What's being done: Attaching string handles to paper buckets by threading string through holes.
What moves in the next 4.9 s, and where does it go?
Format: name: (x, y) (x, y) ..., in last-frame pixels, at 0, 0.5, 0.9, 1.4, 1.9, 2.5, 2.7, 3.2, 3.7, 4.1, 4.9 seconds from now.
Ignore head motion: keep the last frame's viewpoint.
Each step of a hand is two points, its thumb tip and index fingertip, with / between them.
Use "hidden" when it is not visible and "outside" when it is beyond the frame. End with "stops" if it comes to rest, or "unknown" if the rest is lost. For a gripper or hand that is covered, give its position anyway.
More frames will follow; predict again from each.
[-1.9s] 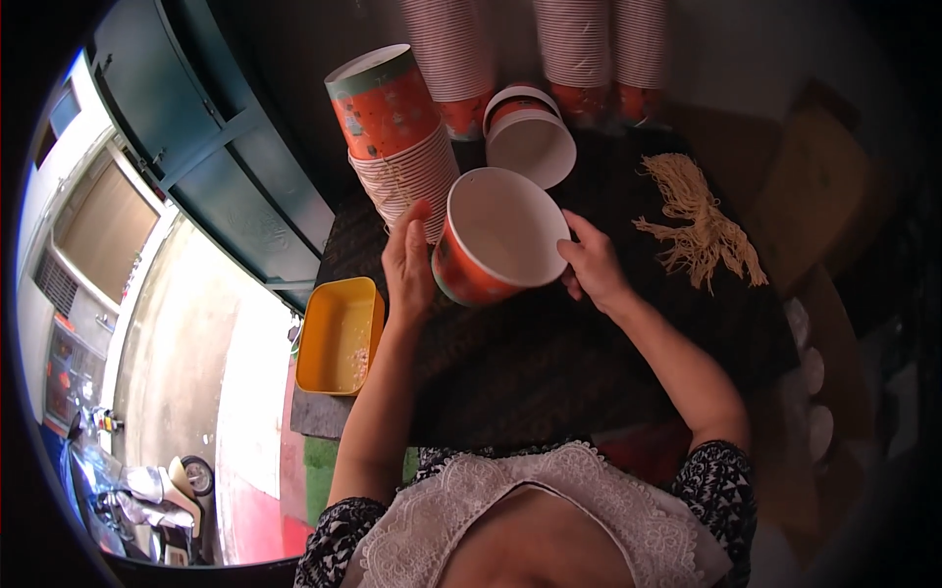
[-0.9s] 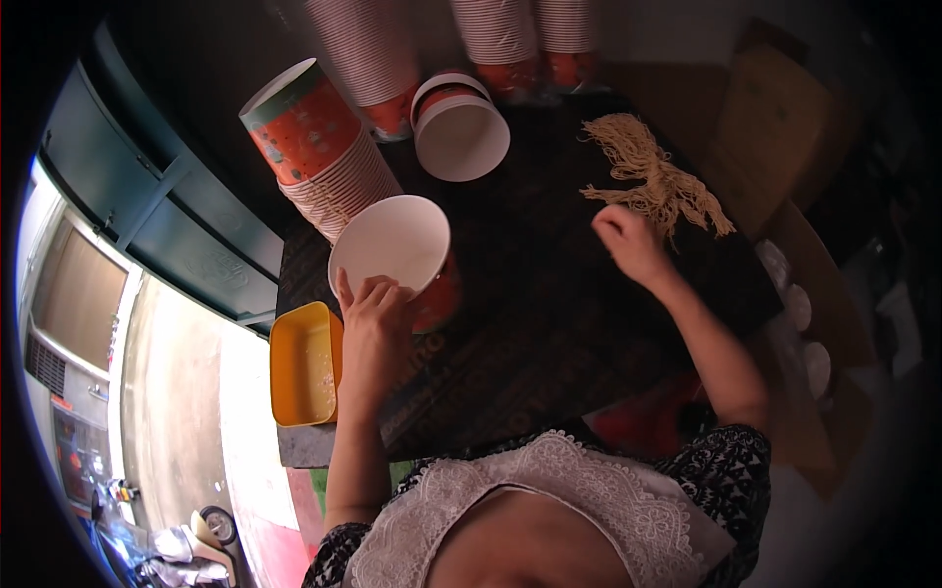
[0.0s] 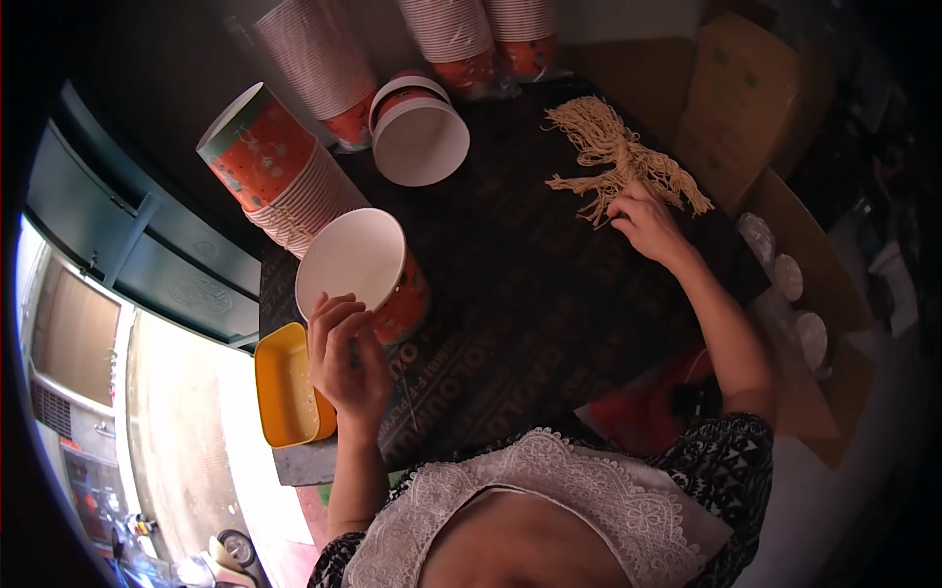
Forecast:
bundle of beige strings: (627, 162) (592, 197) (568, 227) (579, 214) (602, 171) (618, 169) stops
single beige string: hidden (549, 288) (447, 326) (489, 333) (501, 303) (522, 305) (538, 321) (526, 330) (540, 312) (553, 298) (548, 302)
left hand: (360, 319)/(364, 315) (362, 329)/(362, 320) (390, 347)/(394, 355) (437, 347)/(435, 371) (430, 370)/(422, 397) (433, 355)/(425, 377) (427, 357)/(422, 380) (415, 365)/(420, 385) (382, 359)/(374, 359) (373, 320)/(364, 307) (419, 317)/(410, 320)
right hand: (617, 224)/(618, 215) (520, 353)/(521, 348) (463, 322)/(468, 322) (508, 294)/(508, 246) (593, 198)/(590, 167) (437, 361)/(441, 365) (438, 370)/(449, 372) (433, 373)/(437, 371) (451, 346)/(454, 350) (448, 301)/(459, 307) (428, 334)/(431, 330)

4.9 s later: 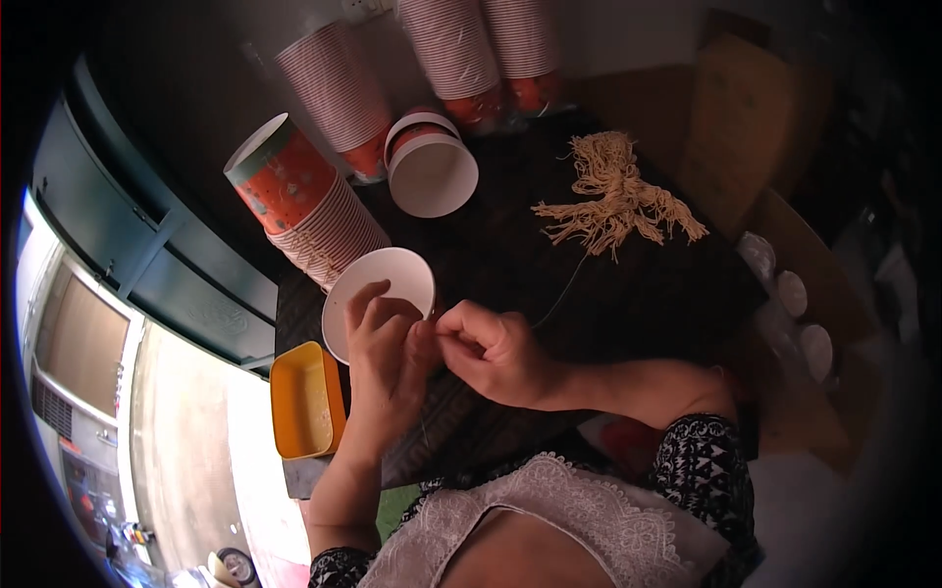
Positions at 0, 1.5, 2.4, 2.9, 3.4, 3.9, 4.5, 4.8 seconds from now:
orange paper bucket: (378, 301) (385, 314) (385, 311) (384, 314) (406, 304) (407, 293) (409, 287) (410, 284)
single beige string: (548, 315) (545, 294) (542, 307) (541, 314) (515, 357) (520, 359) (522, 362) (529, 357)
left hand: (430, 328)/(422, 331) (363, 345)/(359, 343) (405, 309)/(412, 283) (439, 319)/(444, 314) (457, 311)/(457, 308) (449, 303)/(444, 294) (454, 312)/(451, 304) (454, 311)/(450, 305)
right hand: (438, 344)/(441, 340) (458, 310)/(465, 318) (443, 306)/(443, 311) (451, 309)/(453, 318) (469, 305)/(473, 318) (467, 306)/(466, 313) (467, 306)/(465, 309) (468, 298)/(473, 303)

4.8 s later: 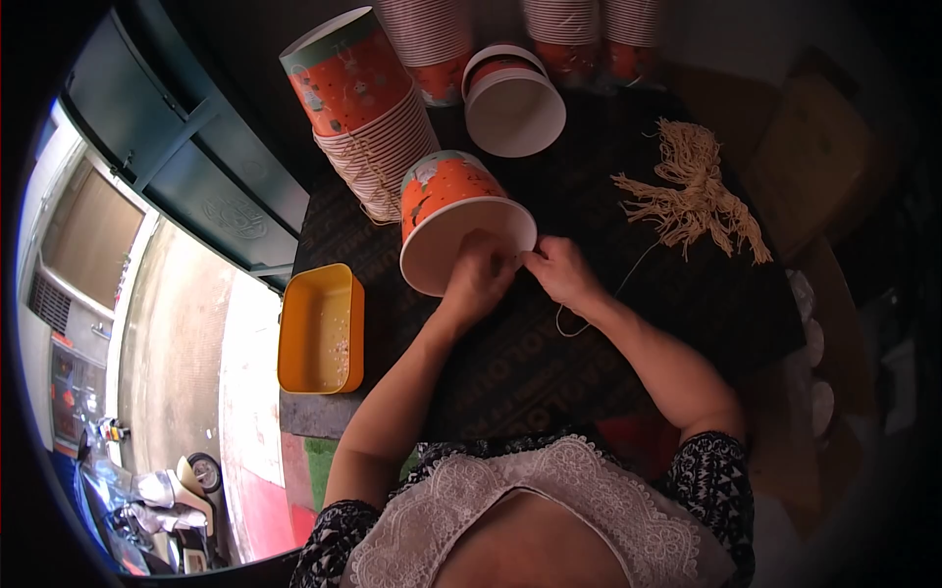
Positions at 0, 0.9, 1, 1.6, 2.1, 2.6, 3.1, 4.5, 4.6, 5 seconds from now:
single beige string: (574, 332) (578, 321) (575, 320) (577, 323) (625, 288) (630, 276) (638, 265) (542, 302) stops

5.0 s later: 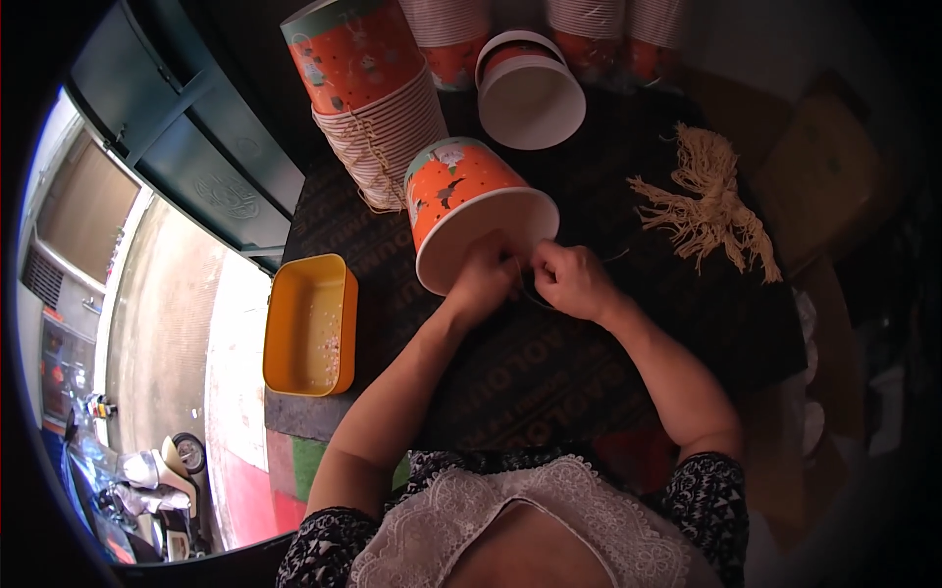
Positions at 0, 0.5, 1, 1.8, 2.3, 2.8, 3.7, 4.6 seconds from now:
right hand: (538, 268)/(541, 264) (541, 251)/(545, 250) (539, 252)/(539, 245) (536, 250)/(531, 239) (533, 251)/(519, 238) (536, 244)/(525, 234) (536, 252)/(528, 240) (541, 265)/(539, 260)

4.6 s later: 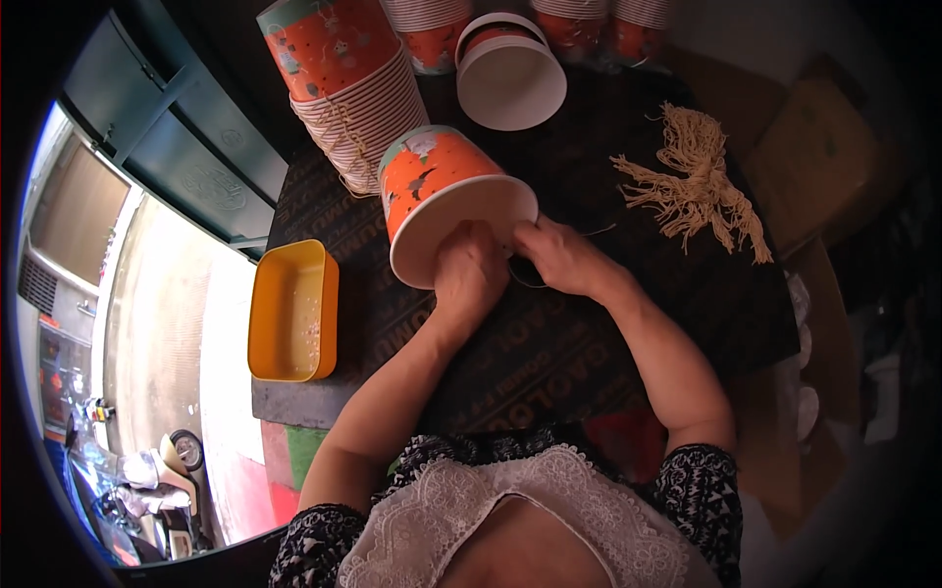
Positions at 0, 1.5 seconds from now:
orange paper bucket: (455, 206) (441, 221)

